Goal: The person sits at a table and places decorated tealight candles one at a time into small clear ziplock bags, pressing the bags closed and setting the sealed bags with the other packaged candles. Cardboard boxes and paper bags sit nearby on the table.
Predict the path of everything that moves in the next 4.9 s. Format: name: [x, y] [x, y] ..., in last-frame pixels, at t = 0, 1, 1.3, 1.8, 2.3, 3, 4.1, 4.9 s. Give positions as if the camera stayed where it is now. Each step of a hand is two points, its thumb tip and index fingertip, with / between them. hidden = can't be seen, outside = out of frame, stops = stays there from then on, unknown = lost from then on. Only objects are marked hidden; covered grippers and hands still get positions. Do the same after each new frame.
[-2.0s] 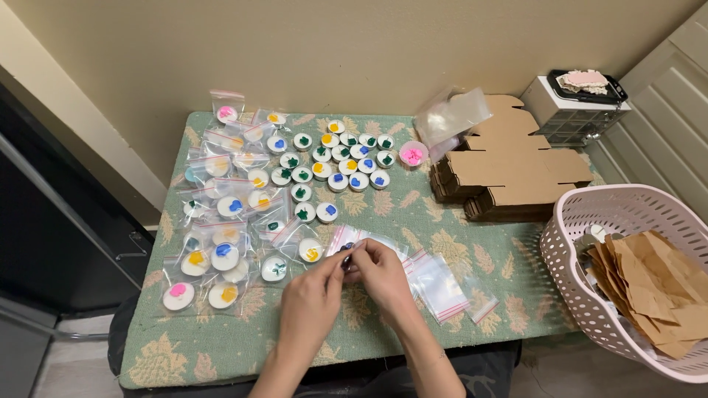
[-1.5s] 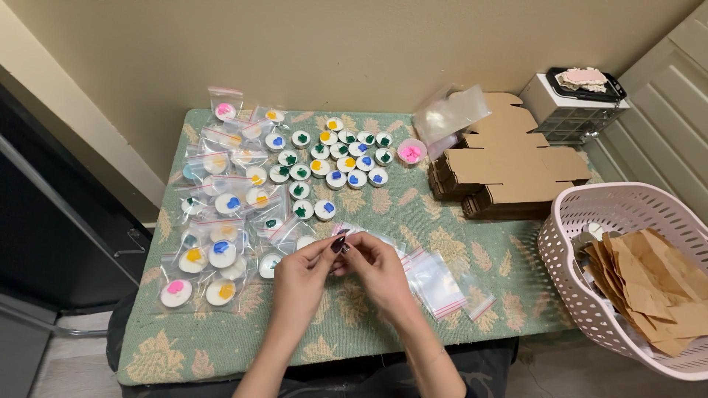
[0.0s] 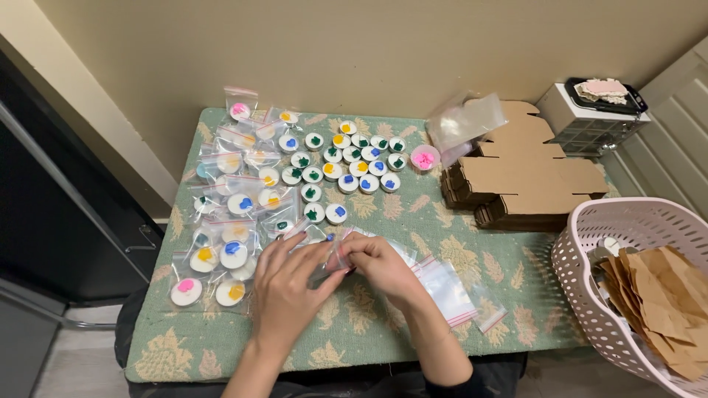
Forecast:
blue-decorated tealight candle: [336, 213] [340, 213] [345, 244] [355, 253] [343, 263] [350, 284] [227, 233] [226, 223]
small clear ziplock bag: [329, 263] [297, 251] [315, 260] [337, 263] [341, 267] [350, 269] [227, 218] [229, 211]
left hand: [342, 276]/[326, 243] [312, 259]/[296, 225] [333, 275]/[322, 234] [355, 280]/[339, 241] [355, 282]/[343, 239] [340, 262]/[342, 244] [202, 204]/[205, 212] [265, 241]/[249, 216]
right hand: [349, 260]/[334, 267] [341, 231]/[345, 205] [352, 265]/[339, 229] [366, 276]/[358, 243] [361, 274]/[367, 241] [366, 256]/[366, 233] [375, 219]/[377, 207] [401, 233]/[401, 231]

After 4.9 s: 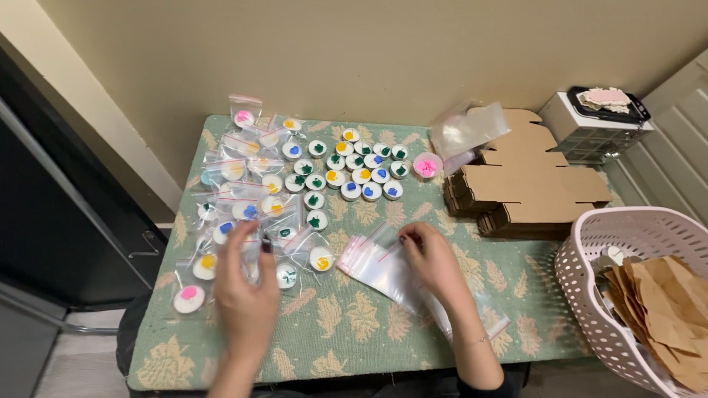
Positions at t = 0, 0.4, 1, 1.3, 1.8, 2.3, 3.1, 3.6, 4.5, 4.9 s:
small clear ziplock bag: [387, 241] [401, 245] [370, 230] [362, 242] [358, 242] [360, 243] [366, 233] [368, 235] [365, 244] [366, 242]
left hand: [267, 251]/[251, 226] [370, 260]/[367, 232] [350, 234]/[329, 218] [351, 233]/[347, 232] [350, 232]/[346, 229] [354, 234]/[359, 230] [365, 247]/[367, 239] [365, 249]/[366, 236] [352, 246]/[366, 250] [361, 248]/[362, 238]
right hand: [403, 241]/[403, 239] [428, 234]/[427, 231] [382, 231]/[373, 219] [363, 249]/[360, 229] [364, 250]/[357, 228] [363, 245]/[363, 240] [379, 237]/[373, 243] [379, 238]/[377, 240] [365, 244]/[375, 247] [372, 242]/[374, 244]

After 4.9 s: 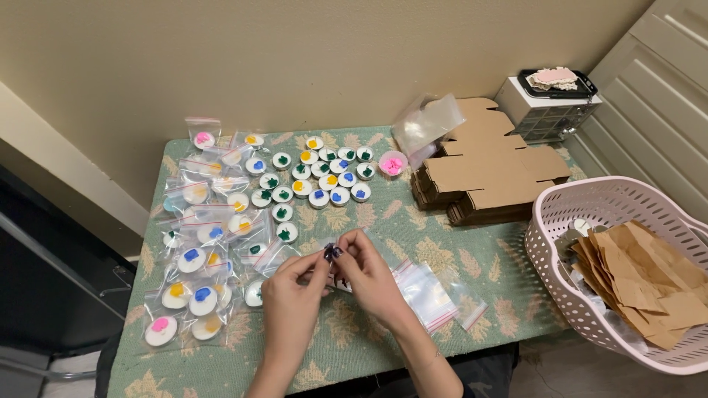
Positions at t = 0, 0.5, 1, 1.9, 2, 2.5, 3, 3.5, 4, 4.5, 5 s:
green-decorated tealight candle: [287, 232] [287, 232] [287, 232] [287, 232] [287, 232] [287, 232] [287, 232] [287, 232] [285, 236] [304, 238] [320, 241]
small clear ziplock bag: [330, 254] [321, 251] [320, 257] [311, 262] [309, 258] [324, 288] [318, 278] [306, 288] [262, 284] [265, 286] [282, 281]
left hand: [324, 261]/[325, 250] [330, 268]/[325, 256] [313, 266]/[316, 255] [304, 261]/[303, 265] [303, 255]/[301, 262] [339, 307]/[327, 258] [337, 301]/[316, 259] [318, 300]/[302, 267] [283, 293]/[251, 270] [288, 295]/[255, 268] [304, 293]/[274, 255]
right hand: [337, 253]/[339, 254] [337, 250]/[331, 233] [331, 255]/[334, 241] [315, 257]/[317, 265] [316, 261]/[322, 268] [344, 274]/[344, 285] [337, 274]/[339, 271] [318, 283]/[312, 288] [295, 233]/[300, 226] [310, 228]/[313, 227] [326, 241]/[323, 230]

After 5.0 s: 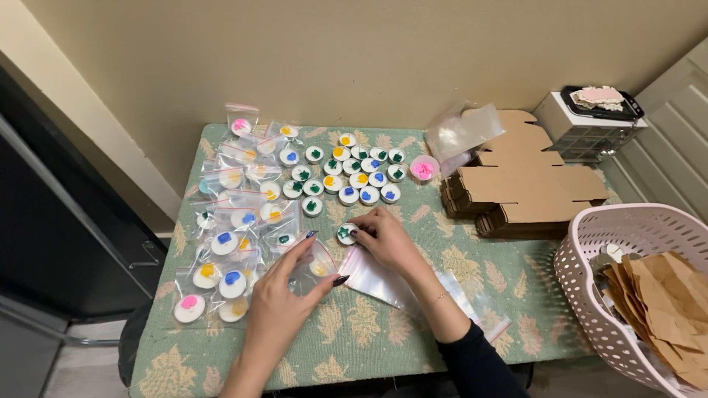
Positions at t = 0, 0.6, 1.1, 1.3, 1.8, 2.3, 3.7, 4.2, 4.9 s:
green-decorated tealight candle: [347, 233] [345, 247] [360, 248] [365, 255] [359, 260] [357, 265] [365, 267] [374, 268] [375, 266]
small clear ziplock bag: [313, 265] [317, 266] [331, 262] [344, 263] [350, 267] [352, 270] [361, 269] [369, 271] [369, 271]
left hand: [334, 280]/[307, 240] [334, 279]/[310, 242] [349, 273]/[332, 244] [360, 278]/[343, 244] [365, 283]/[347, 245] [365, 283]/[349, 248] [369, 289]/[357, 250] [355, 267]/[344, 237] [348, 257]/[346, 241]
right hand: [354, 233]/[351, 223] [353, 246]/[356, 233] [372, 248]/[367, 240] [375, 251]/[370, 245] [371, 258]/[365, 253] [372, 263]/[364, 254] [387, 254]/[378, 266] stops

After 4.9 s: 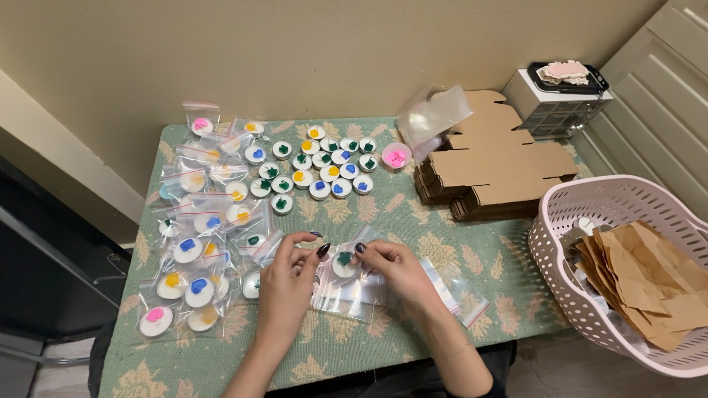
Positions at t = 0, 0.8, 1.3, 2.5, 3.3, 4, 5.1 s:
green-decorated tealight candle: [345, 263] [344, 262] [343, 260] [332, 261] [340, 273] [324, 293] [246, 273]
small clear ziplock bag: [341, 268] [339, 267] [339, 264] [338, 256] [340, 263] [327, 284] [248, 261]
left hand: [318, 255]/[315, 239] [346, 284]/[335, 250] [349, 279]/[329, 237] [356, 275]/[331, 229] [332, 267]/[320, 239] [320, 254]/[329, 254] [280, 281]/[267, 254]
right hand: [362, 252]/[354, 264] [361, 248]/[354, 261] [362, 245]/[353, 248] [367, 233]/[353, 247] [356, 239]/[349, 244] [335, 256]/[328, 262] [350, 278]/[357, 260]

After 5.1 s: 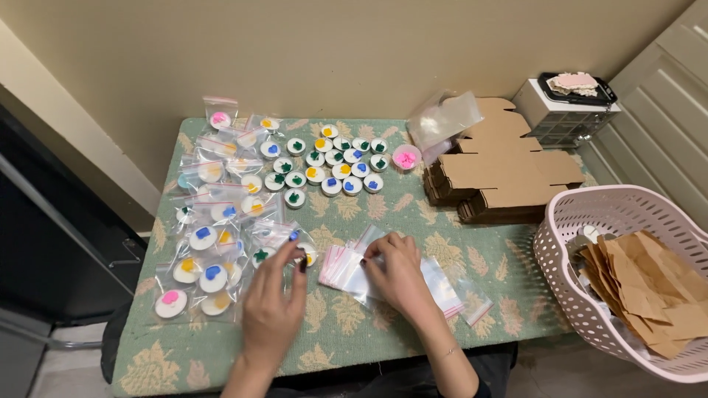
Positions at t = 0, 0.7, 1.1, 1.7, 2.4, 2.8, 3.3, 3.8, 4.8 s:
left hand: [296, 270]/[285, 244] [337, 269]/[329, 243] [334, 266]/[339, 256] [325, 263]/[339, 262] [327, 262]/[327, 246] [335, 262]/[338, 247] [334, 263]/[333, 243] [333, 268]/[338, 245] [359, 299]/[348, 240]
right hand: [360, 272]/[367, 255] [360, 263]/[355, 259] [357, 259]/[351, 259] [353, 258]/[349, 256] [342, 258]/[356, 248] [348, 258]/[337, 255] [345, 258]/[335, 258] [348, 259]/[340, 266] [352, 265]/[360, 254]

